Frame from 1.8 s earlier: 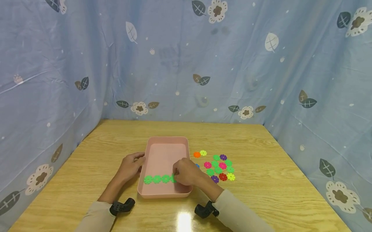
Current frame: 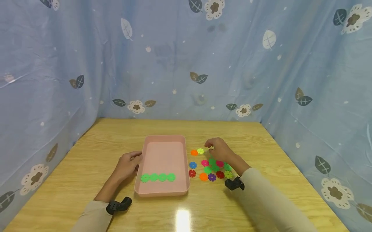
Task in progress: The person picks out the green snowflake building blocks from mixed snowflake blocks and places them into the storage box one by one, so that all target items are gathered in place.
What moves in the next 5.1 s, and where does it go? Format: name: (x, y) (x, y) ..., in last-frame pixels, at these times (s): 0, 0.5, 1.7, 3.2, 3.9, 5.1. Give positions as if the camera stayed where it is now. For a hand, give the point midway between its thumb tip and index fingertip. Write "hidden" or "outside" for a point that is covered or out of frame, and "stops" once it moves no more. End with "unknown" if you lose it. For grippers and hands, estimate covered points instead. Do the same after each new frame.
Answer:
green snowflake block: (214, 156) (214, 156) (214, 154) (198, 150) (189, 155) (180, 171)
right hand: (208, 149) (214, 152) (215, 155) (200, 149) (191, 155) (181, 169)

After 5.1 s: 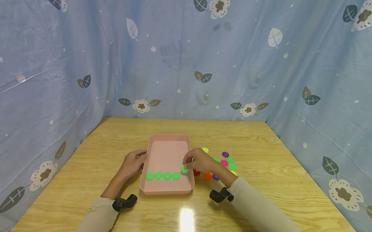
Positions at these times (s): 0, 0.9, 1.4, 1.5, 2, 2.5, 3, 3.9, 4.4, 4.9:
right hand: (185, 168) (185, 174) (184, 174) (184, 174) (184, 171) (187, 166) (191, 162) (207, 161) (216, 160) (217, 162)

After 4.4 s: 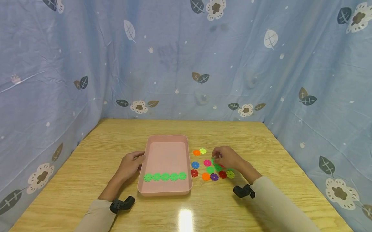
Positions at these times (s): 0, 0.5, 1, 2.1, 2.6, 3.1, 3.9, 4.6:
green snowflake block: (214, 161) (214, 161) (213, 159) (200, 152) (189, 151) (179, 152) (166, 156) (158, 161)
right hand: (214, 161) (215, 163) (215, 161) (200, 151) (189, 150) (179, 151) (167, 155) (158, 160)

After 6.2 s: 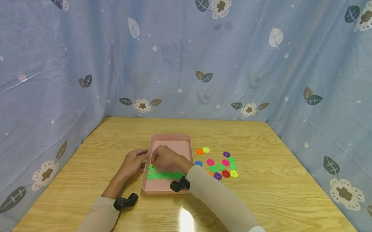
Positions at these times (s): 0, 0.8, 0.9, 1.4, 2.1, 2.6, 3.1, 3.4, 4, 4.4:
right hand: (153, 167) (154, 166) (154, 166) (158, 161) (176, 151) (188, 149) (204, 154) (211, 162) (216, 171) (215, 171)

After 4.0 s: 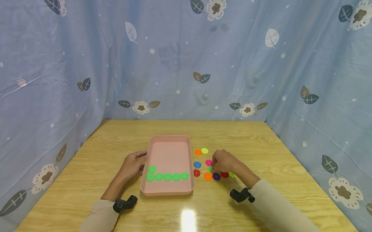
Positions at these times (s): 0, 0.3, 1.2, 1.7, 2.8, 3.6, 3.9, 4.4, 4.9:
green snowflake block: (212, 169) (212, 169) (212, 168) (213, 167) (206, 155) (186, 148) (181, 148) (173, 151) (165, 154)
right hand: (214, 172) (214, 172) (215, 172) (215, 169) (207, 155) (187, 147) (181, 146) (173, 150) (166, 153)

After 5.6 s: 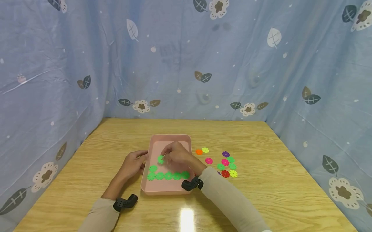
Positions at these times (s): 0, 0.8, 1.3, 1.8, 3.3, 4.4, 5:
green snowflake block: (161, 160) (162, 167) stops
right hand: (163, 159) (164, 166) (163, 167) (164, 166) (186, 150) (216, 158) (222, 166)

